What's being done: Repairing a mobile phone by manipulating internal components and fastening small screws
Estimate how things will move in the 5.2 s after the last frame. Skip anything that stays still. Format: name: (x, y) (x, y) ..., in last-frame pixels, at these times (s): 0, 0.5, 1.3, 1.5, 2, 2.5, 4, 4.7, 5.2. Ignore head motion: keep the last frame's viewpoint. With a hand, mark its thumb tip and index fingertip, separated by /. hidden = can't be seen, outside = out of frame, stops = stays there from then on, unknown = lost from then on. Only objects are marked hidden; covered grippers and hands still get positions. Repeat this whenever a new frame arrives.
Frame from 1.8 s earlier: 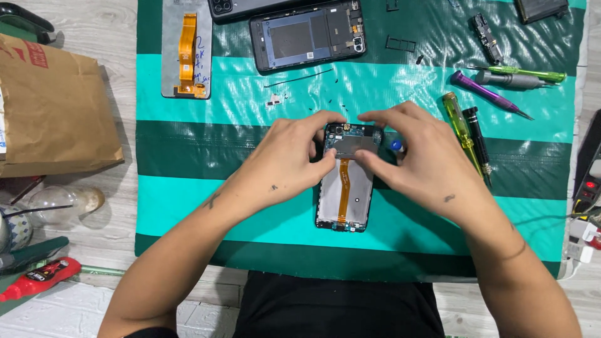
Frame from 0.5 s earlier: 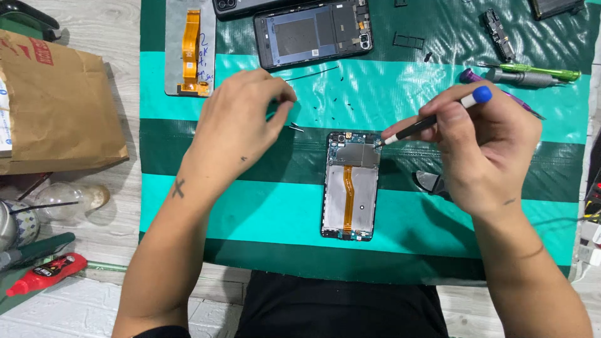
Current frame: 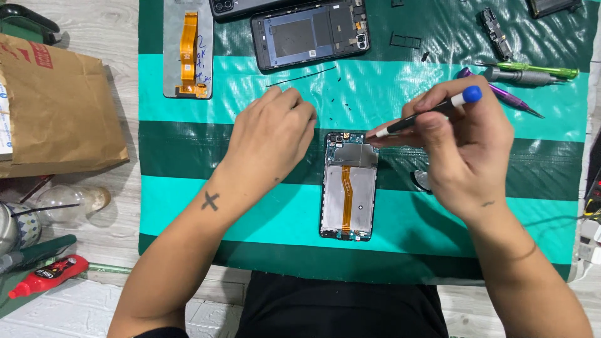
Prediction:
black precision screwdriver with blue cap: (420, 118) (403, 121) (413, 122) (424, 125) (426, 135) (414, 148) (357, 157) (390, 145) (401, 143)
left hand: (313, 116)/(301, 122) (303, 120)/(305, 118) (334, 122)/(331, 120) (343, 124)/(346, 128) (350, 128)/(359, 134) (345, 124)/(354, 128) (322, 142)/(322, 142) (323, 183)/(318, 185) (338, 179)/(338, 176)
right hand: (429, 111)/(428, 105) (388, 123)/(409, 114) (400, 123)/(404, 117) (411, 126)/(418, 119) (411, 141)/(422, 131) (394, 143)/(397, 142) (337, 166)/(347, 158) (367, 146)/(380, 142) (379, 144)/(394, 137)

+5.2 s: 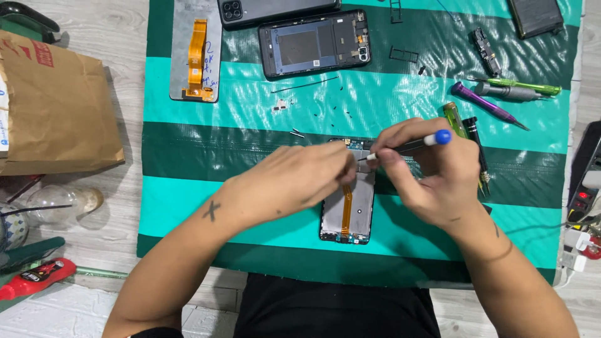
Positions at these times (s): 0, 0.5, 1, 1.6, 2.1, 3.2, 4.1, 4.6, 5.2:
black precision screwdriver with blue cap: (404, 148) (445, 168) (441, 173) (429, 167) (400, 150) (358, 155) (362, 154) (363, 153) (370, 154)
left hand: (342, 182)/(342, 179) (362, 158)/(366, 163) (361, 158)/(369, 160) (361, 162)/(359, 170) (356, 172)/(352, 174) (316, 167)/(316, 167) (310, 161)/(310, 162) (315, 171)/(314, 160) (316, 159)/(303, 162)
right hand: (384, 149)/(397, 142) (423, 170)/(450, 158) (418, 173)/(440, 165) (397, 173)/(422, 159) (371, 164)/(390, 150) (340, 158)/(350, 155) (343, 152)/(355, 156) (345, 152)/(356, 156) (348, 152)/(364, 155)

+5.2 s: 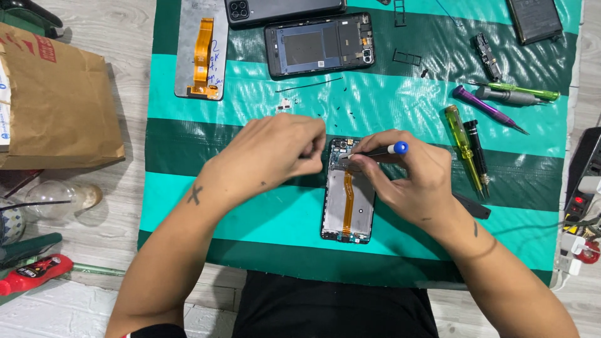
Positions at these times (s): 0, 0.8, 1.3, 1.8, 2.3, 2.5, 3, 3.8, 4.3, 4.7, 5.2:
black precision screwdriver with blue cap: (376, 152) (400, 154) (437, 175) (435, 181) (416, 166) (372, 162) (353, 163) (349, 165) (350, 163) (351, 162) (335, 162)
tiny screw: hidden (353, 152) (368, 164) (369, 164) (365, 156) hidden hidden hidden hidden hidden hidden
left hand: (320, 157)/(308, 159) (345, 148)/(346, 146) (358, 174)/(349, 153) (359, 166)/(339, 148) (359, 163)/(346, 146) (342, 172)/(342, 152) (330, 168)/(340, 144) (325, 159)/(340, 141) (320, 162)/(322, 158) (321, 165)/(321, 161) (317, 164)/(312, 165)
right hand: (353, 150)/(369, 154) (374, 150)/(389, 150) (412, 174)/(438, 160) (401, 182)/(429, 175) (378, 168)/(406, 161) (349, 169)/(362, 159) (337, 167)/(347, 160) (339, 166)/(341, 164) (337, 165)/(342, 162) (338, 167)/(343, 158) (345, 165)/(330, 147)

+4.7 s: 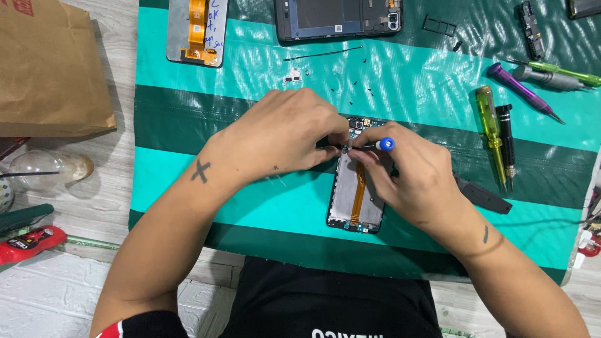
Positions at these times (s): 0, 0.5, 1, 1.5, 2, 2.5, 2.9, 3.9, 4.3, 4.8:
black precision screwdriver with blue cap: (370, 146) (355, 147) (360, 145) (353, 144) (347, 146) (355, 143) (360, 149) (364, 151) (452, 111) hidden
left hand: (334, 148)/(334, 144) (330, 147)/(324, 147) (360, 151)/(397, 58) (363, 156)/(407, 74) (350, 162)/(360, 138) (353, 156)/(357, 137) (362, 154)/(357, 138) (348, 158)/(356, 140) (351, 157)/(344, 140) (358, 137)/(355, 132)
right hand: (355, 152)/(362, 142) (366, 151)/(351, 130) (365, 152)/(354, 124) (359, 146)/(355, 130) (351, 154)/(349, 133) (367, 150)/(358, 132) (373, 153)/(361, 140) (366, 156)/(358, 150) (460, 96)/(461, 70) (414, 138)/(396, 117)

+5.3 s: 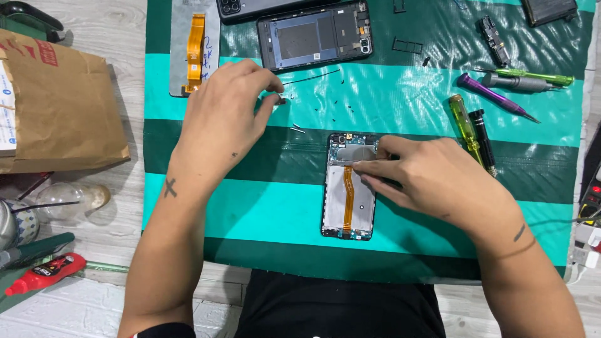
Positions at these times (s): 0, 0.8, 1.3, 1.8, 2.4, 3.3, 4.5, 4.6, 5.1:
opened phone chassis with circuit board and orange flex cable: (350, 187) (350, 187) (350, 187) (350, 187) (350, 187) (344, 195) (339, 209) stops
small silver metal bracket: (281, 100) (280, 103) (309, 121) (350, 146) (364, 141) (382, 154) (337, 175) (331, 180) (326, 182)
left hand: (276, 97)/(274, 93) (270, 101)/(265, 104) (304, 117)/(303, 115) (351, 152)/(358, 134) (329, 142)/(327, 136) (331, 186)/(342, 144) (306, 168)/(309, 160) stops
right hand: (367, 183)/(356, 163) (374, 154)/(368, 137) (399, 121)/(391, 91) (360, 156)/(365, 142) (378, 152)/(372, 142) (397, 163)/(396, 158) (345, 183)/(344, 176) (339, 187)/(339, 180) (331, 187)/(333, 183)

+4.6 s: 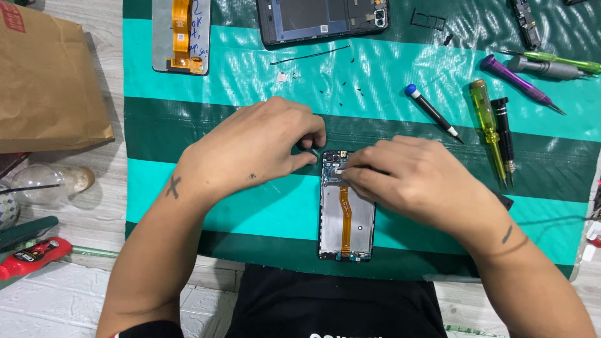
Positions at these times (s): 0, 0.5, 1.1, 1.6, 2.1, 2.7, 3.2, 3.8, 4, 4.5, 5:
opened phone chassis with circuit board and orange flex cable: (347, 206) (347, 206) (347, 206) (347, 206) (346, 204) (328, 182) (330, 184) (346, 198) (346, 199) (339, 202) (332, 204)
small silver metal bracket: (339, 173) (333, 174) hidden hidden hidden hidden (376, 140) (385, 134) (384, 134) (384, 139) hidden
left hand: (309, 157)/(315, 148) (312, 159)/(314, 148) (315, 160)/(314, 146) (317, 160)/(314, 147) (333, 184)/(329, 149) (315, 168)/(307, 129) (319, 166)/(307, 132) (335, 183)/(334, 148) (335, 183)/(334, 148) (337, 181)/(330, 149) (327, 186)/(328, 156)
right hand: (348, 181)/(348, 174) (339, 181)/(341, 176) (340, 181)/(344, 171) (352, 171)/(355, 164) (378, 155)/(379, 148) (378, 155)/(377, 150) (393, 150)/(391, 143) (397, 146)/(402, 139) (398, 147)/(403, 140) (398, 144)/(396, 132) (388, 158)/(385, 147)

